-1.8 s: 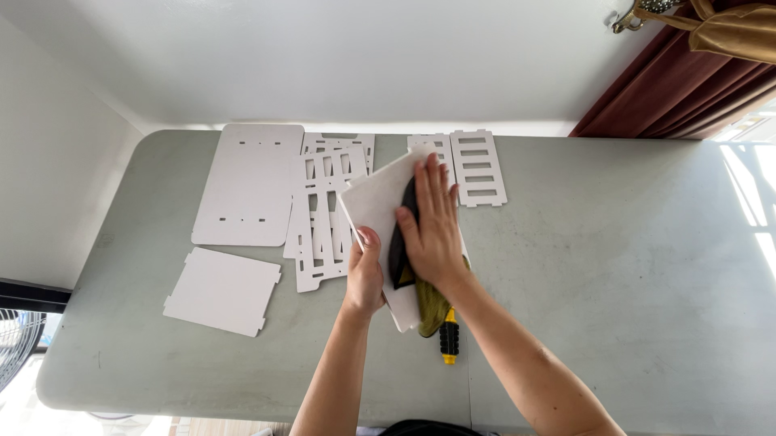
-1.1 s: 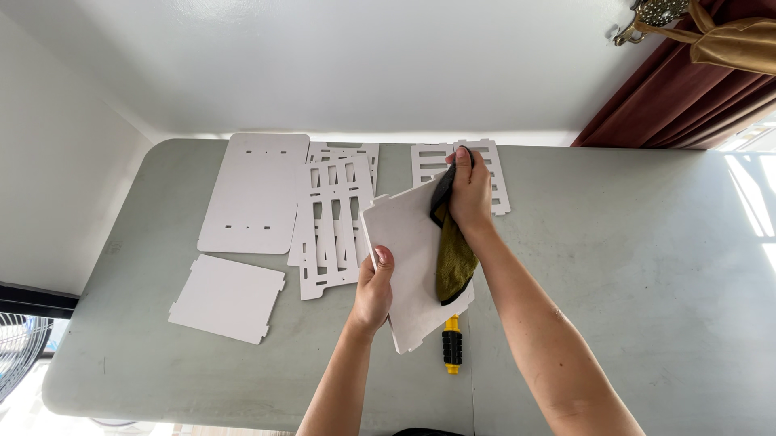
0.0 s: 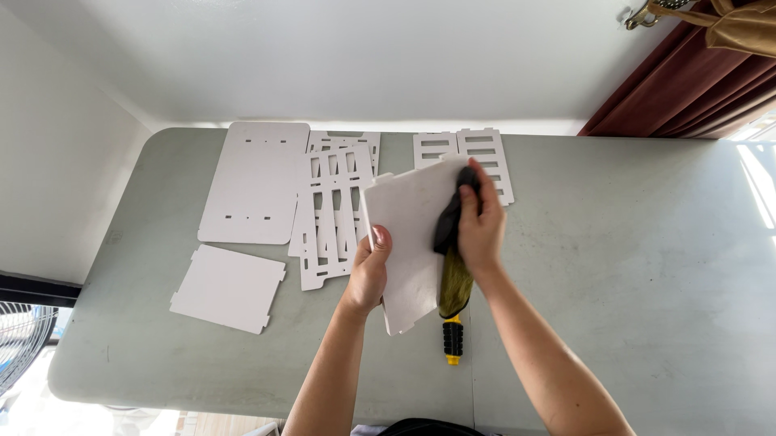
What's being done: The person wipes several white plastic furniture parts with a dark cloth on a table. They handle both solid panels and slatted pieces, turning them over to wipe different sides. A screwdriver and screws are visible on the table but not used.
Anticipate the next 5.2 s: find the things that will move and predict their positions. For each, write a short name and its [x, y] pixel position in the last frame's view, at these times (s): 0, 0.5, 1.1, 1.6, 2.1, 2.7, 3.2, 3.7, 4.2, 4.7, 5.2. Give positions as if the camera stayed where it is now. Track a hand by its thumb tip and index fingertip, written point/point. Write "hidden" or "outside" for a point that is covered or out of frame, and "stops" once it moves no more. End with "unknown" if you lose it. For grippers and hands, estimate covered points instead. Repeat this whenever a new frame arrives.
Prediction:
solid white panel with tabs: [420, 237] [424, 234] [428, 240] [427, 237] [425, 239] [407, 239] [382, 220] [350, 199] [407, 250] [405, 221] [417, 216]
dark gray and olive cloth: [455, 242] [470, 227] [475, 234] [474, 232] [473, 235] [462, 235] [458, 252] [469, 257] [463, 196] [427, 230] [419, 224]
left hand: [384, 220]/[409, 238] [382, 222]/[413, 224] [384, 221]/[418, 221] [384, 219]/[416, 217] [380, 221]/[413, 220] [356, 221]/[393, 212] [326, 210]/[356, 194] [297, 200]/[325, 181] [367, 228]/[379, 227] [360, 210]/[392, 194] [378, 215]/[407, 205]
right hand: [463, 185]/[470, 160] [485, 153]/[478, 157] [484, 164]/[487, 155] [486, 164]/[487, 151] [483, 172]/[484, 152] [461, 166]/[464, 157] [450, 204]/[450, 198] [461, 229]/[463, 223] [489, 165]/[479, 139] [430, 246]/[427, 208] [425, 234]/[410, 214]

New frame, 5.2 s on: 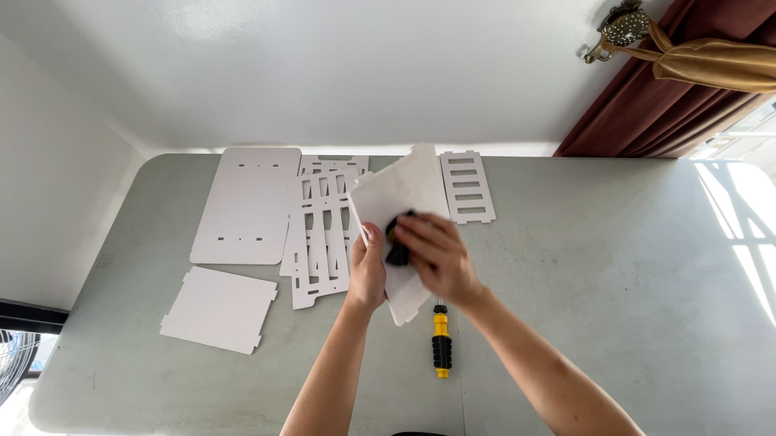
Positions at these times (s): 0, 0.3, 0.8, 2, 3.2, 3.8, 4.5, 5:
solid white panel with tabs: [404, 231] [419, 246] [395, 236] [390, 234] [410, 250] [430, 258] [377, 213] [395, 236]
dark gray and olive cloth: [405, 239] [438, 185] [386, 255] [425, 220] [421, 195] [376, 201] [373, 280] [393, 165]
left hand: [366, 231]/[393, 221] [382, 242]/[403, 258] [346, 224]/[386, 226] [334, 234]/[373, 214] [357, 230]/[379, 222] [369, 226]/[400, 212] [311, 202]/[357, 188] [343, 215]/[378, 207]
right hand: [411, 248]/[397, 228] [438, 193]/[435, 166] [386, 265]/[377, 242] [422, 226]/[418, 201] [421, 198]/[421, 173] [380, 209]/[370, 186] [381, 290]/[364, 269] [396, 174]/[381, 150]

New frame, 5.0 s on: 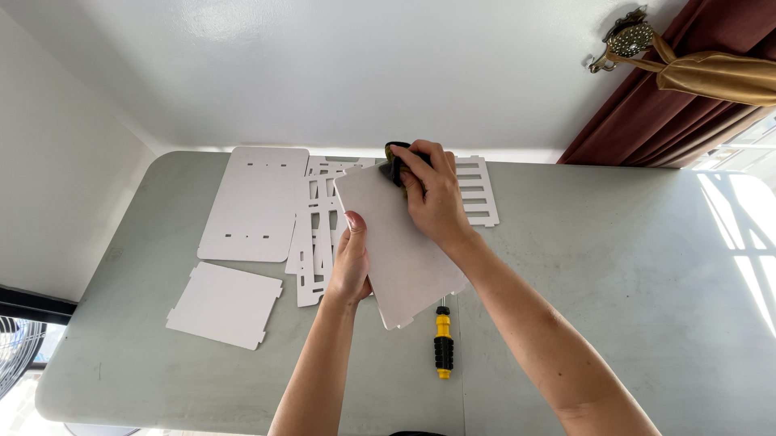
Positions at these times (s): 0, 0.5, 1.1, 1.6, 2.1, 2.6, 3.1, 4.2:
solid white panel with tabs: [403, 237] [373, 216] [394, 233] [407, 248] [403, 249] [376, 231] [405, 249] [385, 254]
dark gray and olive cloth: [403, 167] [393, 255] [426, 182] [433, 188] [436, 198] [415, 227] [430, 207] [427, 179]
left hand: [352, 214]/[385, 209] [320, 205]/[353, 197] [341, 218]/[375, 204] [344, 227]/[379, 214] [346, 229]/[379, 218] [325, 219]/[357, 207] [348, 230]/[387, 223] [334, 237]/[361, 225]
right hand: [406, 176]/[392, 152] [398, 270]/[385, 246] [429, 194]/[422, 168] [424, 171]/[429, 161] [438, 198]/[442, 179] [407, 287]/[395, 271] [429, 225]/[422, 209] [437, 172]/[422, 145]

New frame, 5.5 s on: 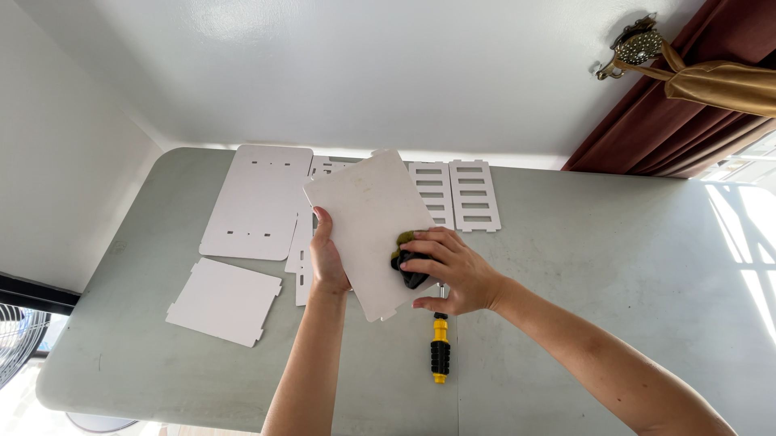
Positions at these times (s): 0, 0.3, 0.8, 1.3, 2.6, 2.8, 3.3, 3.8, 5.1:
solid white panel with tabs: [375, 233] [377, 234] [401, 215] [416, 250] [405, 261] [418, 254] [396, 224] [386, 232] [423, 243]
dark gray and olive cloth: [411, 259] [410, 276] [476, 225] [501, 251] [436, 209] [405, 224] [393, 278] [460, 227] [488, 219]
left hand: [316, 209]/[353, 194] [322, 203]/[352, 197] [316, 222]/[324, 214] [323, 265]/[356, 251] [365, 264]/[391, 270] [366, 248]/[398, 246] [344, 238]/[373, 264] [338, 253]/[367, 232] [377, 269]/[404, 249]
right hand: [415, 304]/[402, 269] [421, 279]/[403, 279] [449, 237]/[462, 215] [483, 247]/[483, 240] [428, 212]/[432, 188] [407, 227]/[401, 202] [376, 296]/[363, 271] [458, 237]/[450, 214] [476, 223]/[471, 204]

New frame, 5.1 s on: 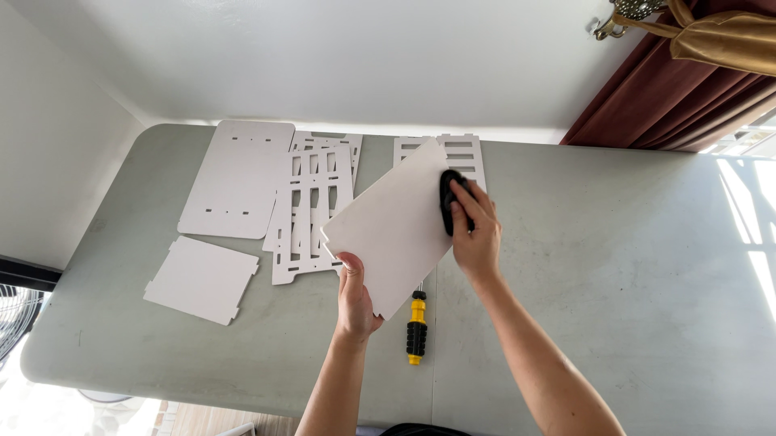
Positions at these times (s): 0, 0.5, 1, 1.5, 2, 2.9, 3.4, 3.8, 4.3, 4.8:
solid white panel with tabs: [395, 226] [395, 206] [406, 230] [385, 259] [310, 253] [211, 249] [260, 240] [264, 242] [269, 235] [269, 235]
dark gray and olive cloth: [455, 201] [389, 287] [422, 220] [461, 242] [451, 270] [457, 250] stops
left hand: [344, 253]/[379, 232] [341, 233]/[380, 222] [367, 250]/[400, 248] [346, 272]/[370, 284] [260, 275]/[292, 263] [175, 273]/[209, 263] [153, 281]/[171, 271] [156, 281]/[180, 266] [219, 257]/[244, 247] [304, 247]/[318, 242]
right hand: [454, 205]/[451, 186] [388, 300]/[378, 279] [425, 226]/[415, 202] [468, 243]/[467, 233] [430, 269]/[432, 259] [247, 280]/[261, 263] [296, 253]/[300, 236] [305, 250]/[304, 243] [352, 246]/[349, 240] [441, 232]/[436, 230]

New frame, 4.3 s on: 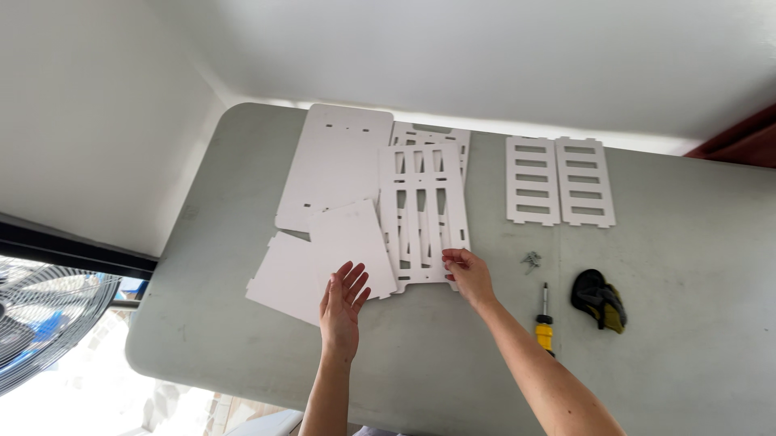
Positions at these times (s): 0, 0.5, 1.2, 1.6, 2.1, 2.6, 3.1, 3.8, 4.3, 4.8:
dark gray and olive cloth: [598, 300] [598, 300] [602, 251] [610, 252] [612, 257] [620, 258] [628, 261] [634, 269] [691, 250] [677, 274]
small white slatted panel: [532, 180] [532, 180] [532, 180] [532, 180] [531, 162] [531, 167] [538, 176] [530, 210] [531, 219] [540, 228]
left hand: [332, 276]/[350, 263] [413, 267]/[423, 260] [502, 199]/[498, 199] [505, 192]/[490, 187] [507, 196]/[487, 198] [507, 192]/[485, 193] [493, 194]/[498, 193] [483, 230]/[488, 208] [481, 232]/[496, 211] [502, 229]/[511, 219]
right hand: [449, 262]/[443, 254] [545, 254]/[537, 250] [573, 258]/[568, 256] [580, 262]/[575, 261] [585, 268]/[580, 266] [594, 268]/[589, 266] [592, 271]/[593, 261] [622, 280]/[623, 271] [684, 225]/[666, 219] [621, 197]/[602, 196]

